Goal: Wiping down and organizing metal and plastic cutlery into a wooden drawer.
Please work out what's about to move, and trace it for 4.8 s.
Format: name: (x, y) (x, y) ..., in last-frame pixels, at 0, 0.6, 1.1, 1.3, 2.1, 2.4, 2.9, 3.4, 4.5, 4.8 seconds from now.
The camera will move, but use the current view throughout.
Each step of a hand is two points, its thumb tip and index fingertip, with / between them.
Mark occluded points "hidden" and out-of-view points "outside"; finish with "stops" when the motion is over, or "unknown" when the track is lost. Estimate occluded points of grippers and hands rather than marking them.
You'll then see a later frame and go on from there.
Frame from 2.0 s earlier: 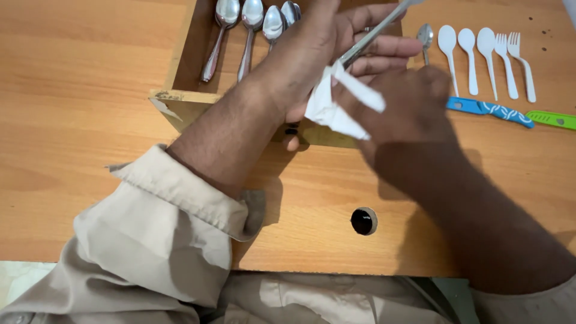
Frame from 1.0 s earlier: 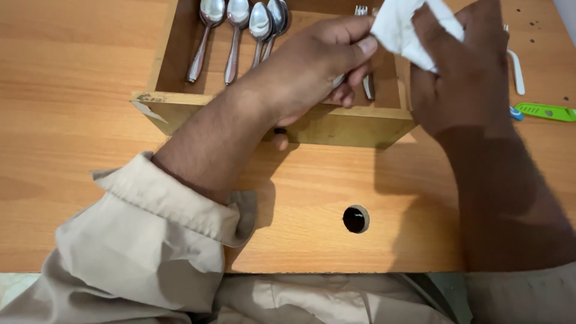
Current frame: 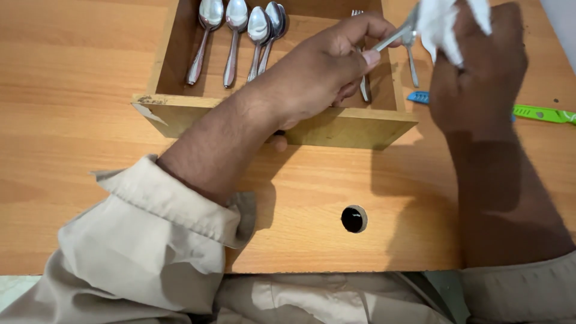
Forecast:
metal fork: (385, 43) (379, 44) (393, 44) (394, 44) (360, 34) (357, 56) (396, 52) (357, 38) (360, 54) (368, 56)
white paper tissue: (445, 25) (418, 31) (472, 23) (468, 28) (329, 97) (386, 38) (470, 29) (441, 149) stops
left hand: (378, 57)/(398, 50) (375, 52)/(395, 54) (382, 55)/(410, 49) (379, 58)/(410, 50) outside/(387, 26) (382, 49)/(390, 39) (368, 85)/(408, 54) (345, 46)/(367, 38) (347, 65)/(349, 67) (340, 71)/(340, 59)
right hand: (452, 55)/(451, 5) (445, 60)/(427, 9) (468, 41)/outside (472, 46)/(459, 20) (331, 97)/(329, 104) (408, 78)/(385, 27) (473, 41)/(467, 26) (449, 135)/(443, 122) (435, 120)/(485, 129) (435, 120)/(484, 131)

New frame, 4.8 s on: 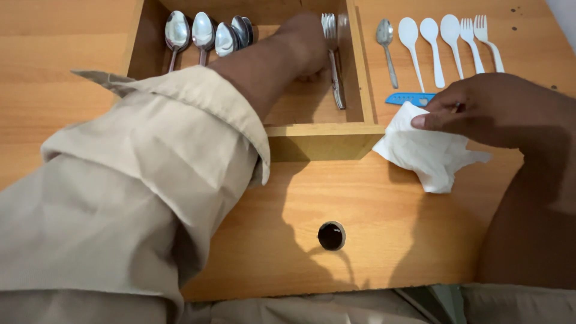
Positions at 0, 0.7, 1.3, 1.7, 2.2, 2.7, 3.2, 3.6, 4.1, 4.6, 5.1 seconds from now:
white paper tissue: (427, 148) (431, 138) (431, 138) (431, 138) (431, 138) (433, 140) (405, 103) (420, 69) (401, 72) (386, 68) (375, 43)
white plastic fork: (493, 48) (493, 48) (509, 39) (444, 13) (327, 35) (325, 41) (332, 44) (331, 40) (335, 47) (334, 50) (343, 56)
left hand: (319, 76)/(318, 64) (308, 76)/(297, 98) (314, 76)/(304, 101) (325, 73)/(303, 97) (333, 45)/(313, 77) (328, 47)/(316, 78) (332, 50)/(331, 72) (331, 50)/(323, 72) (334, 57)/(321, 80) (330, 56)/(325, 74) (340, 61)/(349, 74)
right hand: (414, 118)/(464, 125) (529, 50)/(522, 53) (524, 57)/(514, 59) (439, 39)/(446, 27) (378, 71)/(378, 74) (416, 129)/(434, 118) (418, 92)/(406, 80) (396, 96)/(435, 41) (397, 85)/(406, 54) (394, 87)/(380, 60) (391, 70)/(378, 24)

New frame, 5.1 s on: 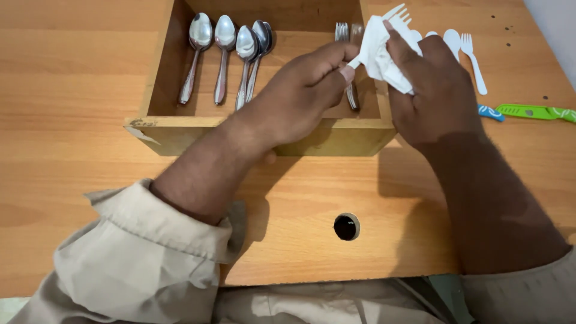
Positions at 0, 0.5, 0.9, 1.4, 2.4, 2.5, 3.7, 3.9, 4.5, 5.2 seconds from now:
white paper tissue: (383, 52) (376, 62) (375, 60) (364, 58) (329, 97) (331, 92) (407, 31) (460, 22) (408, 34) (321, 92)
white plastic fork: (356, 63) (353, 71) (359, 64) (350, 52) (354, 42) (357, 45) (361, 55) (353, 41) (361, 56) (331, 43)
left hand: (355, 68)/(362, 81) (352, 75)/(351, 88) (349, 73)/(347, 91) (329, 6)/(314, 86) (295, 3)/(372, 19) (305, 8)/(374, 23) (342, 65)/(362, 73) (339, 43)/(352, 67) (338, 73)/(364, 65) (303, 5)/(352, 37)
right hand: (400, 79)/(389, 35) (386, 84)/(376, 54) (389, 84)/(379, 48) (388, 103)/(367, 42) (327, 104)/(318, 68) (330, 93)/(322, 73) (424, 54)/(409, 12) (466, 45)/outside (417, 64)/(413, 23) (339, 110)/(313, 81)

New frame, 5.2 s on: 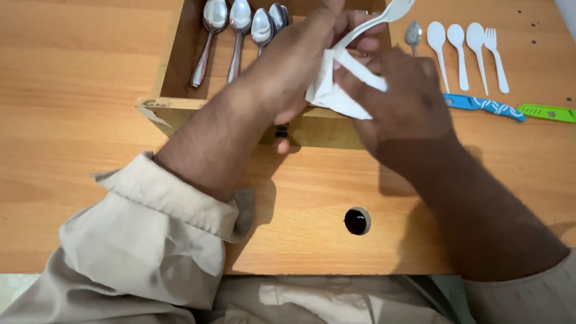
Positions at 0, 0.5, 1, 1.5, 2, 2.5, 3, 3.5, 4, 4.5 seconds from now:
white paper tissue: (340, 85) (336, 94) (411, 36) (502, 26) (513, 29) (491, 69) (447, 145) stops
white plastic fork: (360, 31) (357, 34) (372, 51) (358, 40) (344, 36) (344, 55) (344, 48) (335, 36) stops
white plastic fork: (497, 59) (497, 59) (497, 59) (497, 59) (497, 59) (497, 59) (497, 59) (497, 59) outside (383, 38)
left hand: outside/(382, 26) outside/(394, 20) (369, 52)/(388, 55) (338, 42)/(376, 33) (345, 35)/(331, 35) (333, 68)/(345, 56) (348, 65)/(333, 52) (337, 40)/(332, 26) (382, 44)/(377, 60) (390, 42)/(368, 73)
right hand: (360, 103)/(337, 71) (336, 85)/(356, 75) (434, 45)/(420, 5) (535, 40)/(517, 15) (547, 45)/(524, 16) (520, 83)/(505, 66) (459, 93)/(492, 122) (513, 75)/(506, 83) (522, 22)/outside (411, 77)/(424, 76)

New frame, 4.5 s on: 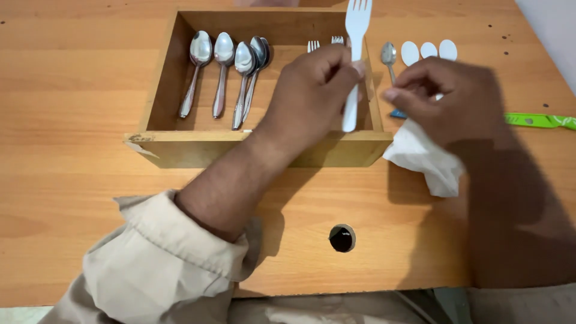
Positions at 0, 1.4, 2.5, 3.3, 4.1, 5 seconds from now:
white paper tissue: (425, 159) (372, 76) (429, 35) (415, 39) (334, 94) (324, 116)
white plastic fork: (356, 61) (360, 69) (367, 68) (360, 72) (351, 57) (343, 56)
left hand: (363, 64)/(346, 92) (353, 75)/(358, 85) (368, 65)/(334, 95) (361, 40)/(366, 85) (312, 11)/(372, 58) (289, 7)/(365, 32)
right hand: (387, 91)/(398, 90) (358, 111)/(375, 46) (427, 58)/(439, 16) (419, 64)/(422, 24) (355, 115)/(322, 84) (332, 117)/(306, 111)

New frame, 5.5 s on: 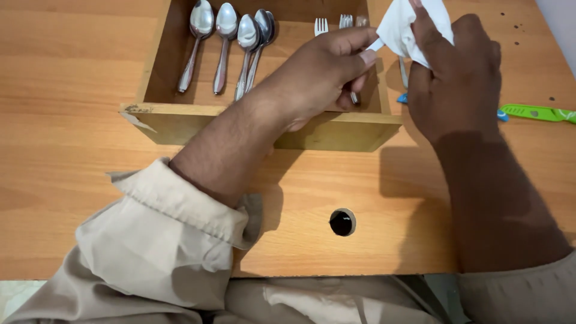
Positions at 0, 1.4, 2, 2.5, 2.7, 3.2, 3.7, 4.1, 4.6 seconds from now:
white paper tissue: (410, 29) (421, 35) (452, 30) (343, 87) (354, 74) (391, 46) (443, 27) (474, 23) (481, 16)
white plastic fork: (374, 47) (380, 52) (375, 48) (362, 39) (365, 37) (359, 54) (371, 45) (325, 18) (313, 62)
left hand: (374, 56)/(400, 44) (369, 63)/(392, 61) (373, 29)/(382, 59) outside/(386, 32) outside/(391, 26) (368, 29)/(384, 30) (359, 49)/(380, 47) (304, 26)/(321, 34) (314, 66)/(299, 59)
right hand: (428, 66)/(416, 5) (436, 65)/(430, 38) (459, 56)/(462, 4) (351, 98)/(333, 79) (377, 99)/(341, 59) (411, 76)/(385, 26) (466, 57)/(451, 13) (499, 54)/(486, 17) (509, 46)/outside

